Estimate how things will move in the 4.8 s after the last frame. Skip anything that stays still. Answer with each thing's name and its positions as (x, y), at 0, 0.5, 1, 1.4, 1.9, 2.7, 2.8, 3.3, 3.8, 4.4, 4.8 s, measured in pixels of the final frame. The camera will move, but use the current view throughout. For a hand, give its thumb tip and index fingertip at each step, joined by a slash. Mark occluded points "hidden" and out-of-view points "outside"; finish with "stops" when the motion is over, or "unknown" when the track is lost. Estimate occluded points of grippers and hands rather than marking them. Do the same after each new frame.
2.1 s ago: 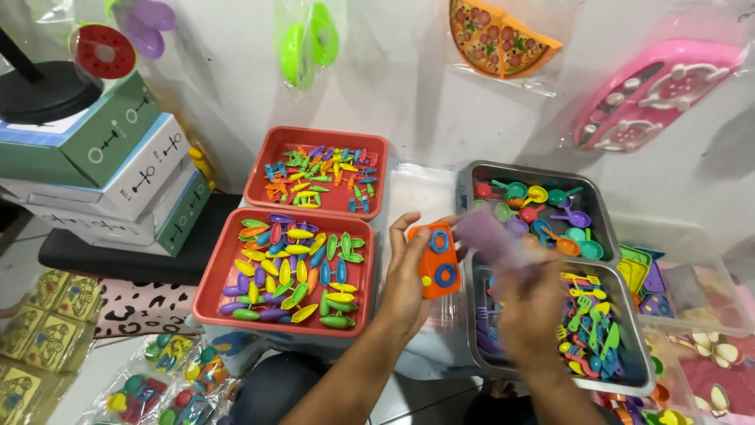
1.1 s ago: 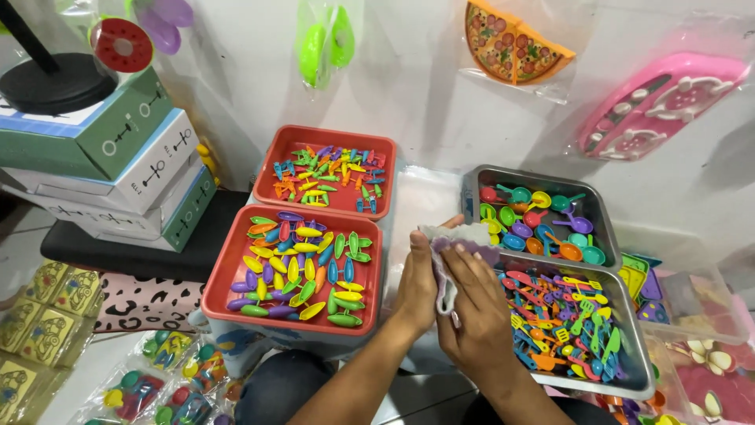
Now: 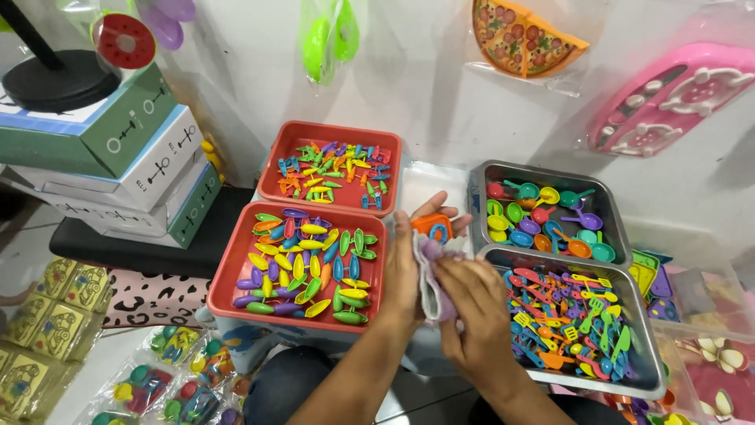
orange toy stove with blue burners: (432, 238) (431, 237) (414, 236) (433, 241) (451, 274) (414, 242) (425, 240) (419, 238) (431, 257) (444, 278) hidden
purple and white cloth: (436, 273) (440, 271) (429, 288) (434, 284) (486, 241) (422, 295) (424, 286) (428, 282) (460, 241) (457, 247) (457, 247)
left hand: (396, 216)/(442, 195) (398, 210)/(442, 192) (371, 206)/(416, 184) (375, 228)/(451, 198) (454, 235)/(468, 229) (369, 212)/(399, 210) (371, 219)/(439, 205) (363, 213)/(428, 191) (425, 225)/(449, 271) (407, 219)/(458, 232) (416, 230)/(468, 233)
right hand: (441, 309)/(433, 266) (456, 311)/(441, 260) (440, 318)/(432, 279) (433, 327)/(428, 290) (483, 273)/(474, 279) (420, 335)/(413, 285) (432, 325)/(425, 280) (437, 314)/(421, 280) (455, 284)/(450, 238) (463, 287)/(454, 245) (448, 287)/(457, 240)

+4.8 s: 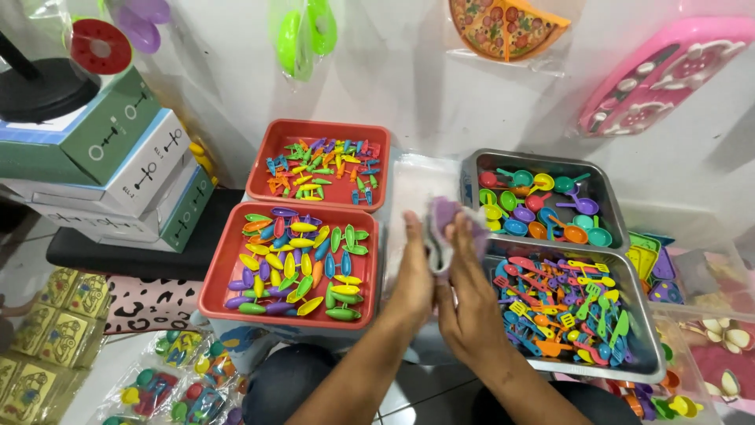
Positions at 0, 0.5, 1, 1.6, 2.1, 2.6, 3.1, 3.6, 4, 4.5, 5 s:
orange toy stove with blue burners: hidden hidden hidden hidden hidden (405, 225) (416, 223) (416, 228) (396, 226) (418, 223) (422, 238)
purple and white cloth: (449, 236) (447, 237) (441, 229) (442, 229) (443, 230) (418, 259) (428, 250) (434, 247) (423, 267) (430, 256) (515, 227)
left hand: (406, 221)/(462, 221) (395, 216)/(446, 205) (402, 222)/(448, 222) (410, 228)/(451, 237) (408, 226)/(452, 248) (351, 214)/(420, 187) (367, 220)/(428, 191) (380, 224)/(432, 193) (334, 208)/(408, 178) (371, 217)/(436, 187) (373, 193)/(435, 190)
right hand: (442, 278)/(449, 229) (435, 281)/(429, 240) (443, 273)/(441, 226) (443, 272)/(441, 229) (447, 276)/(440, 236) (422, 301)/(414, 275) (433, 283)/(425, 253) (438, 276)/(433, 244) (434, 296)/(422, 262) (429, 294)/(424, 263) (546, 226)/(539, 221)

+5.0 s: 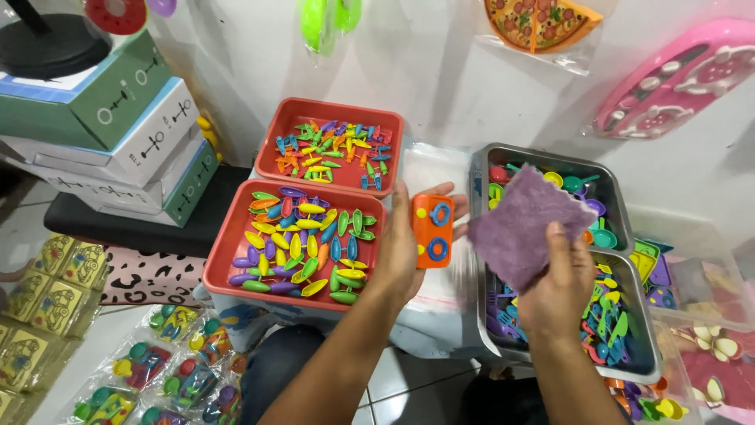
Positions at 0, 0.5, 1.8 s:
orange toy stove with blue burners: (433, 231) (455, 273) (415, 217)
purple and white cloth: (527, 227) (470, 237) (438, 257)
left hand: (388, 182)/(448, 184) (455, 186)/(467, 210) (379, 180)/(409, 164)
right hand: (559, 228)/(551, 222) (474, 254)/(454, 226) (438, 297)/(438, 260)

